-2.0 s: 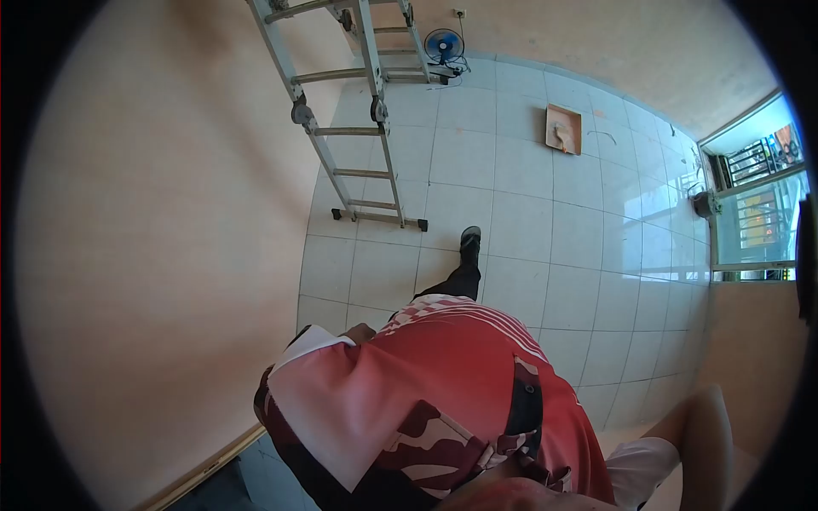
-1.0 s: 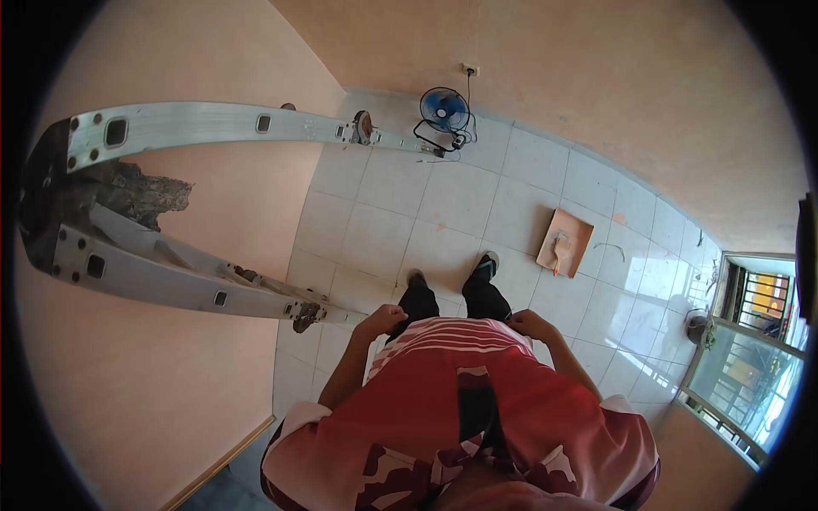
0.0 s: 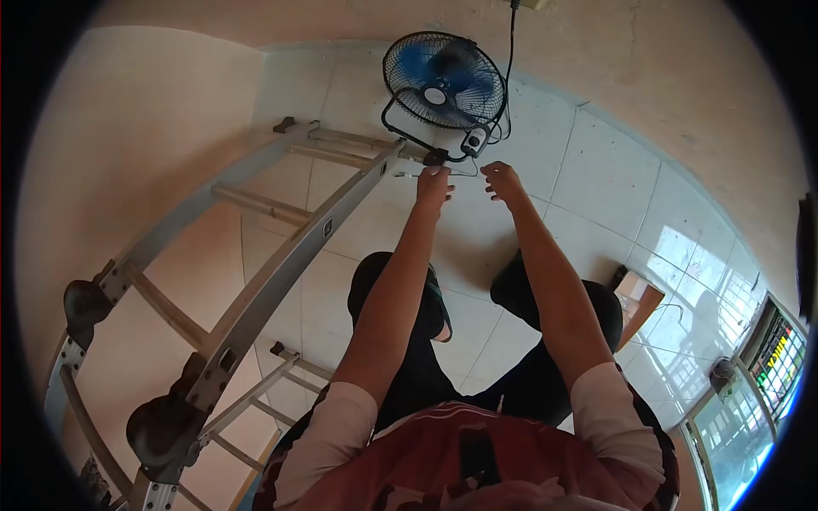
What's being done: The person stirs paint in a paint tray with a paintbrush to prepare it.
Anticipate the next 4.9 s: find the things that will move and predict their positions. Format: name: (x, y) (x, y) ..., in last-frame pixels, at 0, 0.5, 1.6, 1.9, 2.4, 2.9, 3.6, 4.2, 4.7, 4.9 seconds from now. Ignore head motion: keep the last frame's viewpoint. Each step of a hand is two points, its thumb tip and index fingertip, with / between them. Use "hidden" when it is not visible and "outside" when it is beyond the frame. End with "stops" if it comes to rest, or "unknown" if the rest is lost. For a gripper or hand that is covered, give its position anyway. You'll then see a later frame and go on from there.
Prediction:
blue floor fan with black cage: (444, 87) (439, 81) (454, 84) (466, 86) (517, 104) (553, 116) (571, 124) (565, 130) stops
black fan power cord: (510, 64) (510, 64) (510, 64) (510, 64) (510, 64) (510, 64) (563, 109) (587, 150) (449, 104) (490, 109)
left hand: (444, 169)/(442, 166) (388, 112)/(375, 102) (397, 107)/(393, 115) (406, 106)/(403, 119) (449, 115)/(446, 126) (482, 125)/(475, 129) (500, 122)/(493, 125) (497, 126)/(490, 128) (504, 129)/(498, 128) (509, 126)/(505, 124)
right hand: (476, 170)/(481, 173) (463, 143)/(482, 146) (478, 143)/(488, 147) (493, 146)/(498, 150) (533, 162)/(533, 165) (560, 178)/(560, 183) (606, 175)/(607, 172) (651, 84)/(650, 72) (469, 87)/(450, 66) (486, 131)/(451, 108)

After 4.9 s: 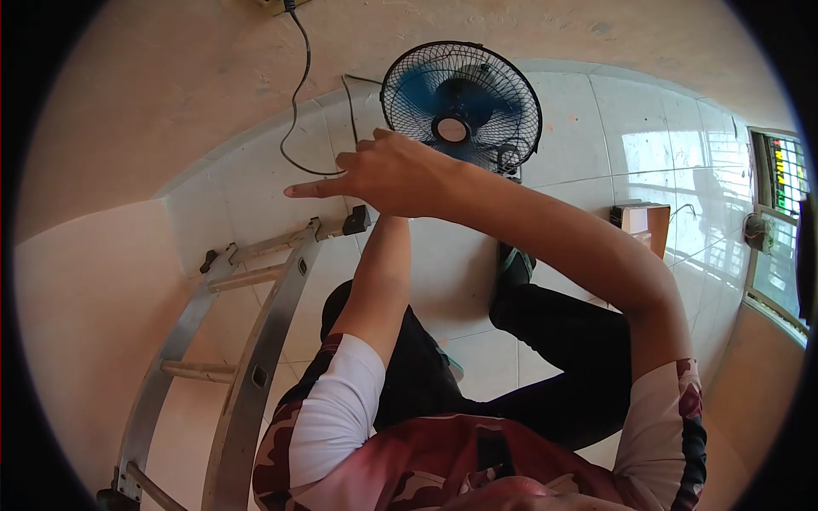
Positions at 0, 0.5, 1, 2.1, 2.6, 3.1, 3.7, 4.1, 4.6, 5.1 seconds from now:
blue floor fan with black cage: (460, 110) (458, 115) (456, 107) (461, 111) (467, 113) (465, 94) (476, 127) (475, 121) (469, 110) (466, 97)
left hand: (406, 141)/(402, 143) (398, 152)/(394, 157) (398, 153)/(395, 160) (408, 153)/(402, 156) (414, 165)/(401, 158) (412, 162)/(402, 157) (411, 172)/(402, 164) (412, 174)/(401, 166) (411, 167)/(404, 168) (410, 163)/(405, 168)
right hand: (357, 174)/(299, 176) (537, 53)/(525, 52) (527, 139)/(540, 130) (523, 67)/(516, 56) (498, 77)/(493, 60) (503, 62)/(493, 52) (475, 63)/(470, 62) (502, 66)/(500, 64) (517, 173)/(515, 172) (518, 168)/(512, 167)

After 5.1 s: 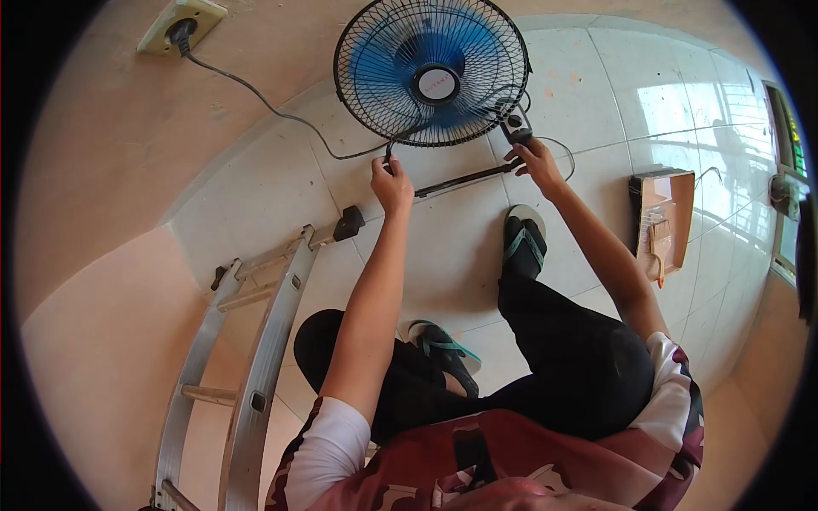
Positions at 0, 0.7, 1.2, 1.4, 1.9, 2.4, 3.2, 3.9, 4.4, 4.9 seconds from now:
blue floor fan with black cage: (432, 77) (431, 76) (456, 79) stops
aluminium folding ladder: (213, 393) (213, 393) (213, 393) (213, 393) (213, 393) outside outside outside outside outside
left hand: (393, 155)/(390, 160) (392, 150)/(388, 154) (374, 169)/(361, 165) (362, 180)/(347, 181) (394, 234)/(387, 238) outside outside outside outside outside
right hand: (516, 144)/(509, 144) (513, 137)/(509, 136) (520, 164)/(522, 169) (448, 241)/(452, 239) (210, 377)/(208, 360) (271, 453)/(225, 432) (261, 435)/(222, 421) (233, 435)/(198, 407) (192, 391)/(208, 384) (181, 392)/(196, 380)

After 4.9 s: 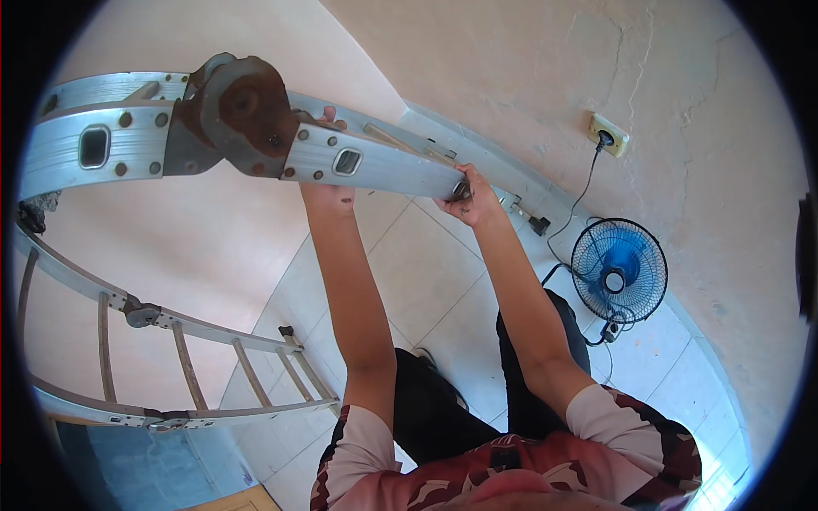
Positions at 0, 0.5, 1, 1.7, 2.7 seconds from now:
aluminium folding ladder: (204, 147) (164, 147) (145, 192) (233, 256) (140, 239)
left hand: (306, 123)/(317, 117) (299, 111)/(320, 93) (283, 269)/(251, 231) (222, 422)/(222, 421) (307, 323)/(307, 308)
right hand: (458, 163)/(450, 172) (472, 157)/(462, 158) (465, 165)/(473, 160) (403, 168)/(421, 131) (414, 294)/(413, 284)

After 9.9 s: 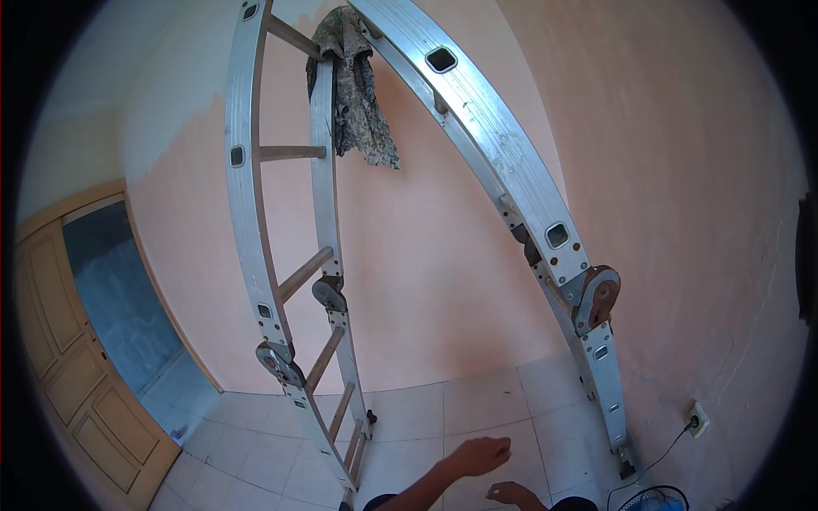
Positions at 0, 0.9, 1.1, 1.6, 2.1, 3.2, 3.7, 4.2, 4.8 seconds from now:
left hand: (508, 454)/(500, 454) (520, 503)/(524, 495) (521, 501)/(525, 493) (604, 483)/(599, 480) (617, 443)/(613, 440) outside outside/(511, 502) outside/(516, 499) (457, 370)/(494, 349)
right hand: (481, 497)/(483, 491) outside outside outside outside unknown

